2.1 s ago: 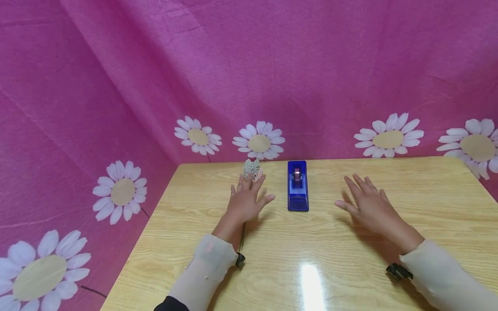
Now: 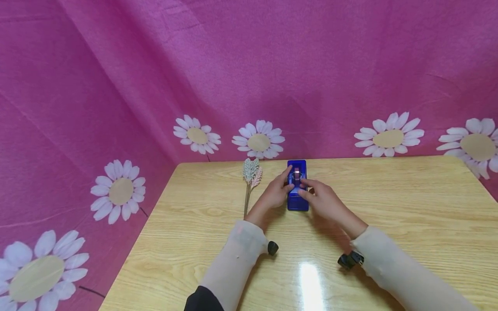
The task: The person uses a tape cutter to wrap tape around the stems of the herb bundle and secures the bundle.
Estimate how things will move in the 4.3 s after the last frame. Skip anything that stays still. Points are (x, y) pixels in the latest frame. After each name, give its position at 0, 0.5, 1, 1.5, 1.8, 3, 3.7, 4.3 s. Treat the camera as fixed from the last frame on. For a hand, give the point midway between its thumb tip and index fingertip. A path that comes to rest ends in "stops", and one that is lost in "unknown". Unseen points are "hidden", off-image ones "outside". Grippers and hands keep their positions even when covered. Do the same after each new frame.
right hand: (301, 182) (300, 186) (300, 187) (297, 188) (296, 188) (296, 187) (295, 189) (298, 193)

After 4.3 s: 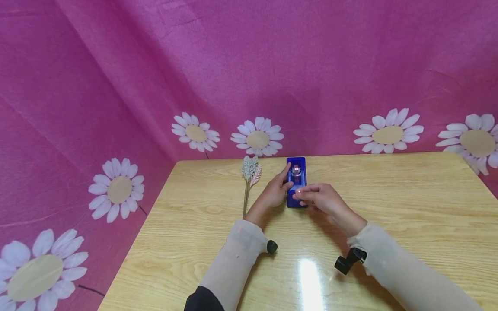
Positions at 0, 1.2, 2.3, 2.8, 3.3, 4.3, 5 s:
strip of clear tape: (297, 186) (298, 192) (298, 201) (297, 206) stops
right hand: (297, 190) (297, 200) (297, 209) (297, 213) stops

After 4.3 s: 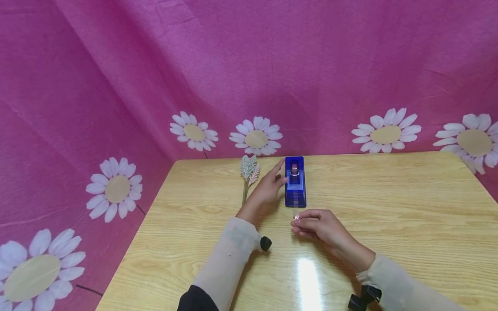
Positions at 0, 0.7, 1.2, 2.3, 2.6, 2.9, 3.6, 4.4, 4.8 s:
green and pink herb bundle: (247, 183) (247, 183) (247, 183) (247, 183) (248, 184) (249, 185) (259, 179) (256, 181) (253, 180)
strip of clear tape: (296, 208) (296, 208) (296, 209) (297, 208) (296, 208) (296, 209) (296, 207) (296, 200) (296, 191)
left hand: (287, 166) (272, 168) (261, 174) (248, 194) (249, 198) (248, 200) (247, 197) (238, 196) (230, 194)
right hand: (296, 217) (296, 216) (296, 216) (296, 216) (296, 216) (296, 216) (296, 216) (296, 208) (296, 199)

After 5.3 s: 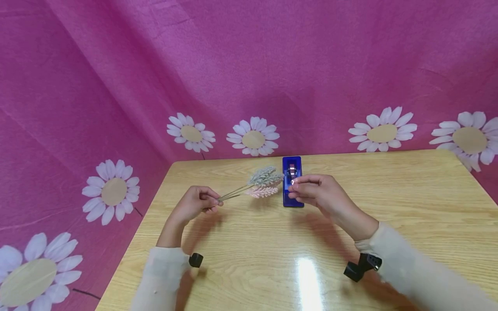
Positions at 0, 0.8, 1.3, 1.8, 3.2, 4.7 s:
green and pink herb bundle: (250, 187) (269, 204) (293, 209) (315, 206) (337, 206) (337, 206)
strip of clear tape: (293, 180) (292, 173) (291, 174) (291, 178) (292, 201) (297, 198)
left hand: (223, 198) (236, 203) (261, 204) (281, 201) (290, 205) (293, 205)
right hand: (293, 184) (292, 174) (290, 173) (289, 178) (294, 203) (301, 185)

